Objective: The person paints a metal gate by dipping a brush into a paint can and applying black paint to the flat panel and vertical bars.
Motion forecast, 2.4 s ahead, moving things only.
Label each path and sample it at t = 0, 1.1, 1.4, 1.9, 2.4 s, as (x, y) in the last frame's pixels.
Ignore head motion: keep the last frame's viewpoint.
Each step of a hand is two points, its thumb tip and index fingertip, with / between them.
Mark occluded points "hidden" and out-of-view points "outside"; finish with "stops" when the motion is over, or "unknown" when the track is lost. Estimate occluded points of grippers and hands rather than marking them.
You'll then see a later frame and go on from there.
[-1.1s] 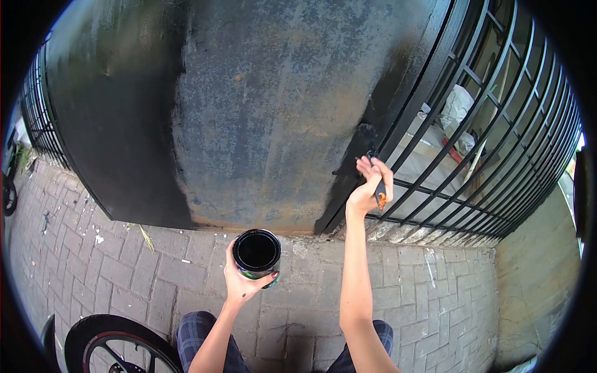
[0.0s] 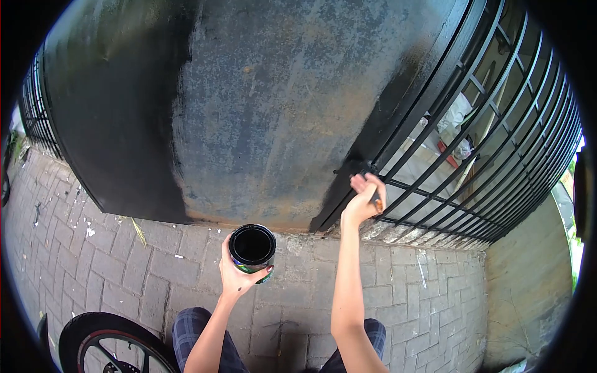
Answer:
paintbrush with orange-tipped handle: (370, 186) (320, 236) (437, 114) (328, 228) (331, 216)
right hand: (370, 184)/(365, 178) (326, 229)/(321, 228) (435, 107)/(427, 100) (334, 222)/(330, 219) (333, 215)/(330, 210)

